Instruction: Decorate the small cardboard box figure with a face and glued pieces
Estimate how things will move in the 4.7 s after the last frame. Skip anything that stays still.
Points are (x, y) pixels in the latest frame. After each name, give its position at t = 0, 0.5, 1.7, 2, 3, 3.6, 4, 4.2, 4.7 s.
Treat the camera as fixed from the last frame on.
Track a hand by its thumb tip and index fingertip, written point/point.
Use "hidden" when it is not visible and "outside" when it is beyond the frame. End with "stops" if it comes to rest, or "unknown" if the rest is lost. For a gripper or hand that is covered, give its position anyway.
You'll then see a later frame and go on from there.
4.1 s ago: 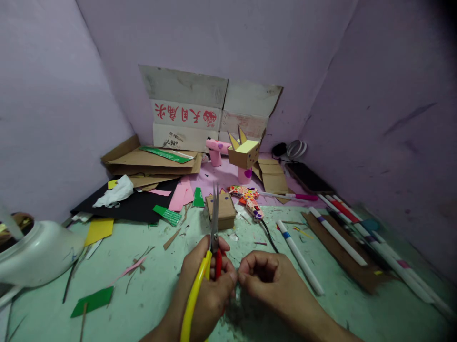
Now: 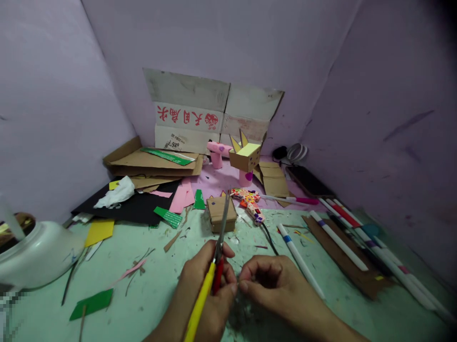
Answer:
scissors with yellow and red handles: (214, 262) (215, 262) (201, 254) (174, 241) (180, 240) (184, 239) (195, 250) (207, 256) (209, 254)
tiny paper piece: hidden hidden hidden hidden hidden hidden (237, 260) (233, 265) (230, 267)
left hand: (243, 283)/(234, 262) (238, 281)/(231, 261) (220, 250)/(219, 246) (198, 234)/(191, 228) (200, 235)/(196, 228) (202, 236)/(201, 230) (220, 252)/(214, 242) (232, 269)/(226, 252) (231, 264)/(226, 253)
right hand: (233, 289)/(242, 292) (236, 281)/(239, 285) (252, 253)/(255, 258) (245, 257)/(242, 260) (235, 279)/(230, 284) (231, 281)/(227, 287) (232, 254)/(240, 266) (230, 260)/(237, 271) (228, 260)/(234, 273)

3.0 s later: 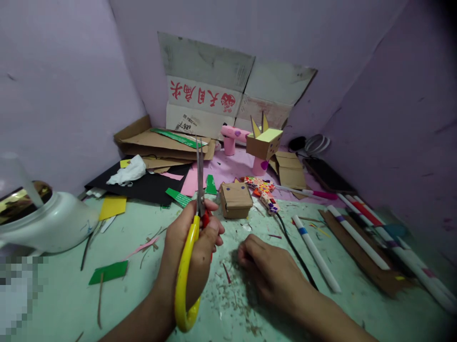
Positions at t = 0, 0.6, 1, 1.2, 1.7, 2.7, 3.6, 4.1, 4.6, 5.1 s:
scissors with yellow and red handles: (198, 220) (202, 220) (214, 232) (225, 239) (227, 237) (231, 242) (204, 220) (207, 221) (227, 241) (227, 238)
left hand: (220, 217)/(214, 211) (222, 218)/(219, 213) (241, 237)/(233, 226) (252, 254)/(245, 237) (251, 249)/(245, 238) (243, 240)/(245, 235) (229, 224)/(221, 212) (232, 229)/(224, 216) (247, 255)/(246, 238) (247, 249)/(243, 237)
right hand: (247, 263)/(242, 268) (243, 265)/(237, 269) (250, 240)/(256, 251) (251, 245)/(253, 256) (249, 246)/(251, 258) (254, 251)/(257, 257) (244, 260)/(234, 265) (242, 250)/(244, 258) (245, 247)/(248, 258) (248, 247)/(247, 253)

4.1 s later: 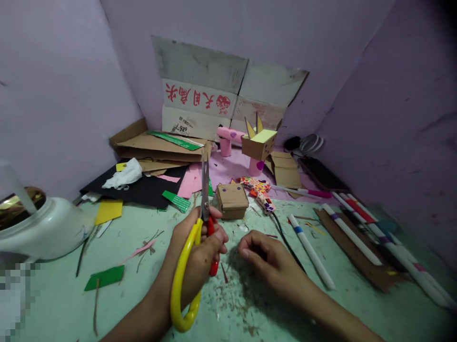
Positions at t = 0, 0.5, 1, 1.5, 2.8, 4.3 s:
scissors with yellow and red handles: (202, 223) (223, 242) (223, 240) (213, 231) (212, 231) (222, 239)
left hand: (227, 231)/(219, 218) (243, 256)/(241, 239) (242, 250)/(239, 238) (238, 238)/(230, 228) (239, 240)/(231, 229) (243, 255)/(239, 237)
right hand: (238, 251)/(240, 259) (240, 248)/(244, 258) (243, 248)/(243, 254) (252, 238)/(249, 244) (248, 236)/(256, 253) (244, 257)/(242, 264)

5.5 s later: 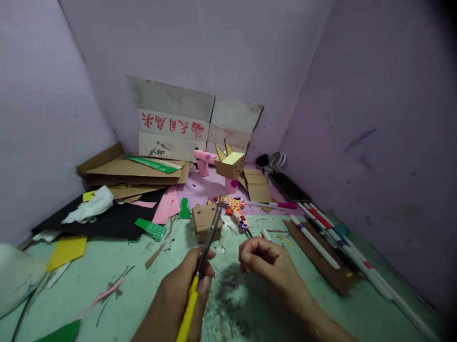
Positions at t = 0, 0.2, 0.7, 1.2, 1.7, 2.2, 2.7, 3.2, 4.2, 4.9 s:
scissors with yellow and red handles: (197, 279) (180, 261) (154, 250) (158, 249) (162, 248) (190, 262) (185, 257) (187, 255) (191, 261) (202, 272)
left hand: (205, 267)/(214, 257) (197, 256)/(197, 245) (180, 248)/(175, 232) (181, 251)/(177, 234) (187, 250)/(182, 235) (214, 273)/(207, 257) (206, 262)/(200, 251) (207, 263)/(202, 251) (210, 270)/(205, 256) (225, 287)/(218, 269)
right hand: (240, 254)/(244, 262) (238, 259)/(242, 264) (232, 268)/(227, 271) (226, 313)/(224, 320) (221, 296)/(228, 303) (222, 276)/(229, 280) (225, 309)/(218, 318) (226, 308)/(225, 311) (231, 310)/(223, 316) (221, 274)/(228, 286)

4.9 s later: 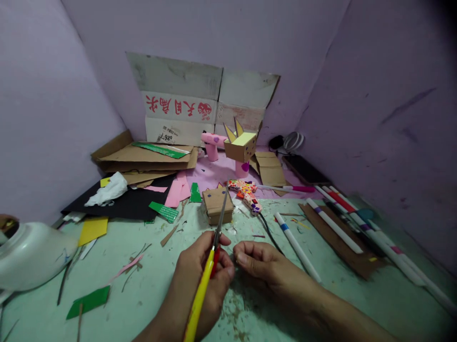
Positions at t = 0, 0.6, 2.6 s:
scissors with yellow and red handles: (214, 252) (212, 254) (232, 261)
left hand: (238, 266)/(230, 249) (238, 265)/(229, 249) (227, 280)/(239, 246)
right hand: (233, 254)/(240, 265) (230, 261)/(236, 271) (247, 247)/(257, 249)

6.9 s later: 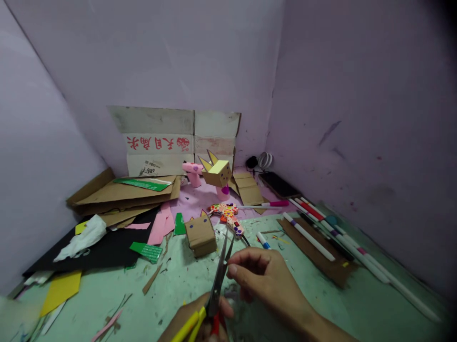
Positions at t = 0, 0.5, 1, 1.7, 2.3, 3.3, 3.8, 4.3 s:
scissors with yellow and red handles: (212, 306) (199, 297) (184, 287) (202, 306) (184, 289) (185, 290) (189, 291) (184, 288)
tiny paper piece: (226, 263) (229, 265) hidden hidden hidden (215, 308) stops
right hand: (223, 267)/(228, 269) (227, 269)/(232, 276) (226, 300)/(229, 302) (230, 337)/outside (217, 310)/(217, 307) (214, 310)/(219, 313) (219, 318)/(220, 318) (216, 312)/(214, 315)

